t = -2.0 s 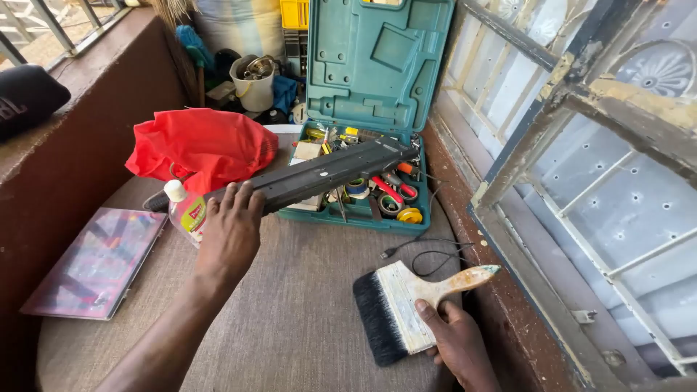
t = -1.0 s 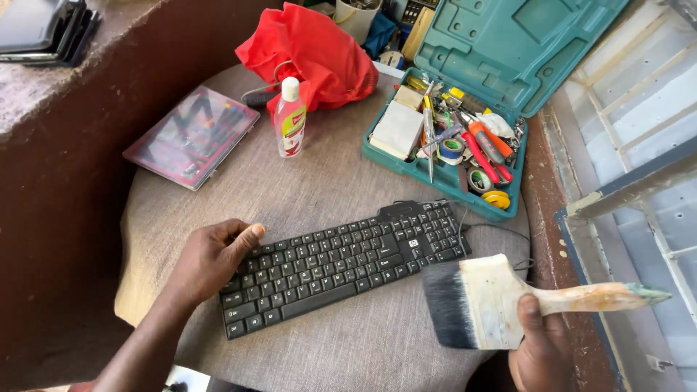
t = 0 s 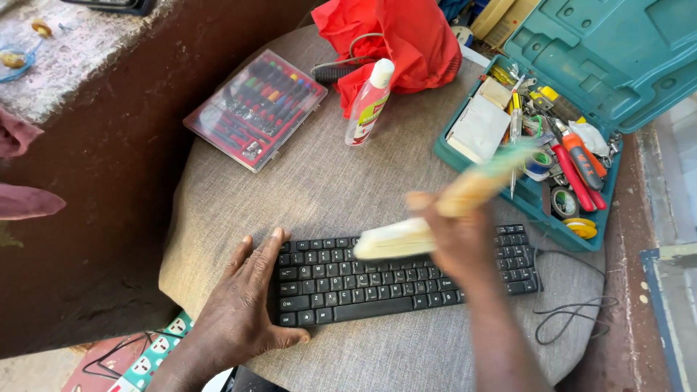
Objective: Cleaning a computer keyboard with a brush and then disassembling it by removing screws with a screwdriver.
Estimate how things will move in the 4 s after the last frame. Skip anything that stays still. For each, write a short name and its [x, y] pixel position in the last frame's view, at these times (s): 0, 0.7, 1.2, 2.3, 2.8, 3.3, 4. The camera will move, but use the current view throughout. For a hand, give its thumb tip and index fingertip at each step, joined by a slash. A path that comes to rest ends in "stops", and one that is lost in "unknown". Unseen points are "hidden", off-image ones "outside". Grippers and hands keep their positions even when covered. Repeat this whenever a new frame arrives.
black computer keyboard: [403, 278] [403, 266] [399, 263] [383, 267] [389, 271] [388, 273] [401, 272]
wide paintbrush with black bristles: [436, 218] [357, 279] [375, 332] [529, 277] [548, 233] [487, 229] [587, 237]
left hand: [304, 344]/[279, 233] [304, 339]/[266, 224] [290, 324]/[272, 226] [292, 330]/[267, 219] [309, 327]/[270, 222] [300, 318]/[264, 223] [293, 340]/[269, 229]
right hand: [420, 201]/[430, 207] [346, 263]/[363, 279] [367, 310]/[371, 315] [526, 263]/[522, 269] [518, 198]/[531, 229] [465, 206]/[477, 236] [551, 220]/[562, 224]

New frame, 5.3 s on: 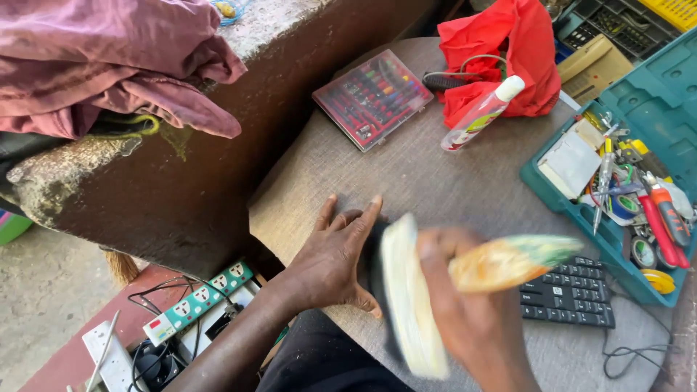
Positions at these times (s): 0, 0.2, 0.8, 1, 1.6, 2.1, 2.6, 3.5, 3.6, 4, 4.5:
black computer keyboard: [534, 290] [476, 261] [498, 276] [486, 270] [493, 268] [488, 275] [512, 272] [492, 278] [483, 276] [473, 283] [487, 263]
wide paintbrush with black bristles: [446, 283] [453, 304] [470, 253] [558, 250] [483, 290] [673, 373] [581, 385] [598, 385] [598, 386] [583, 382] [577, 386]
left hand: [383, 322]/[376, 195] [381, 321]/[377, 197] [381, 326]/[379, 197] [382, 323]/[380, 200] [358, 314]/[374, 197] [369, 312]/[391, 215] [454, 315]/[461, 269] [415, 296]/[410, 214] [405, 300]/[406, 213] [413, 274]/[400, 248] [399, 233]/[427, 206]
right hand: [437, 240]/[429, 243] [436, 287]/[432, 290] [481, 214]/[476, 221] [533, 232]/[557, 248] [486, 271]/[485, 278] outside [653, 382]/[622, 385] [661, 384]/[628, 379] [660, 384]/[628, 379] [647, 380]/[617, 376] [646, 381]/[614, 379]

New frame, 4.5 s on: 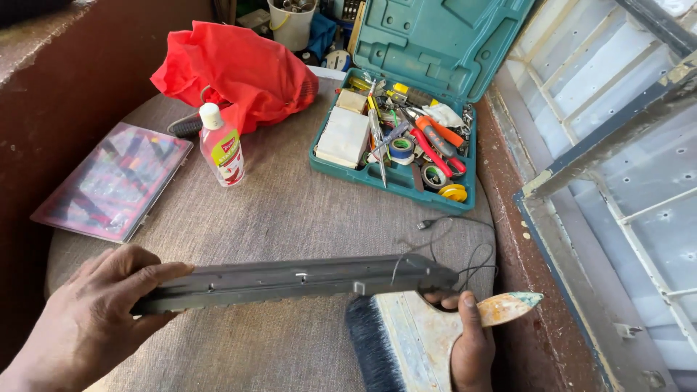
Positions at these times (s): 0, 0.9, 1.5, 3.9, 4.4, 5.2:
wide paintbrush with black bristles: [425, 338] [441, 345] [455, 380] hidden hidden [331, 216]
left hand: [181, 314]/[190, 272] [178, 343]/[152, 322] [363, 334]/[356, 322] [141, 325]/[150, 310] [145, 330]/[135, 326] [140, 327]/[136, 319]
right hand: [468, 298]/[449, 311] [518, 343]/[503, 336] [502, 331]/[481, 349] unknown

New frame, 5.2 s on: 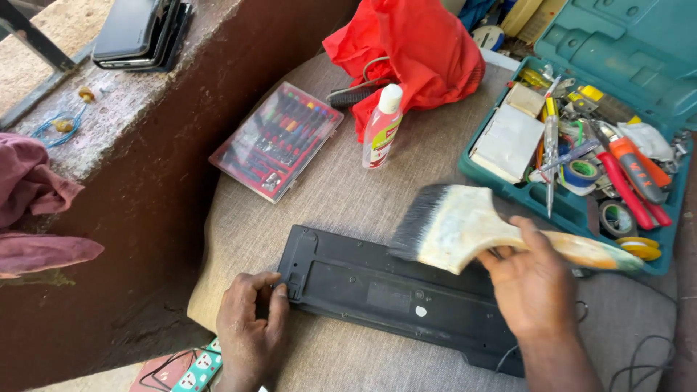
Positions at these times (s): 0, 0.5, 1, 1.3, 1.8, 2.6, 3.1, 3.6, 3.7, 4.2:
black computer keyboard: [425, 302] [412, 299] [399, 296] [403, 292] [395, 301] [426, 339] [468, 367] [419, 245] [393, 241] [447, 344]
wide paintbrush with black bristles: [479, 231] [454, 220] stops
left hand: [279, 288]/[278, 279] [278, 282]/[276, 276] [296, 264]/[280, 244] [308, 266]/[282, 243] [301, 268]/[279, 245] [393, 329]/[348, 306] [437, 359]/[404, 333] [398, 350]/[384, 301] [400, 373]/[372, 315] [414, 386]/outside
right hand: [525, 224]/[518, 222] [521, 261]/[510, 249] [616, 365]/[612, 346] [572, 343]/[569, 329] outside outside/[527, 367] outside/[511, 362] outside/[408, 390] outside [523, 310]/[546, 331]

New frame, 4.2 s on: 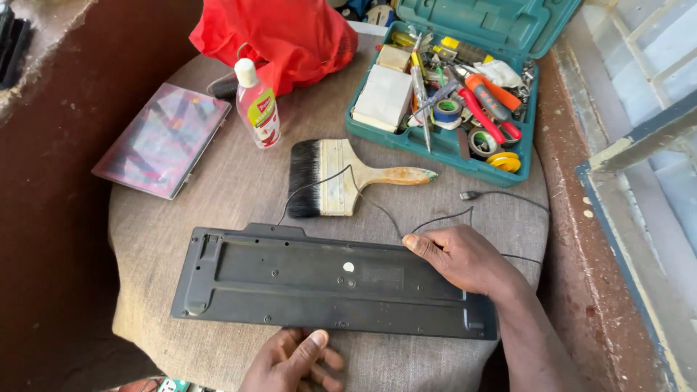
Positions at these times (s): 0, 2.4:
clear plastic case lid: [163, 139] [238, 153]
left hand: [324, 330]/[334, 344] [140, 215]/[181, 196]
right hand: [406, 237]/[433, 251] [486, 239]/[474, 240]

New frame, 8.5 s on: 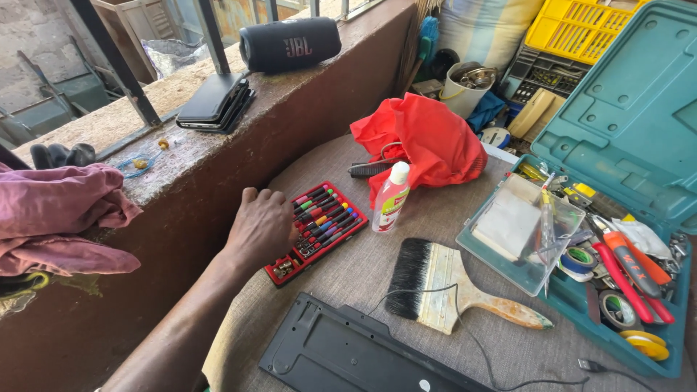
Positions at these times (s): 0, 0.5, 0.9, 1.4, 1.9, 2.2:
small red and black precision screwdriver: hidden hidden [311, 250] [421, 386] [372, 360] [370, 354]
left hand: [292, 228]/[281, 224] [287, 235]/[279, 233] [284, 256]/[284, 256] outside outside outside

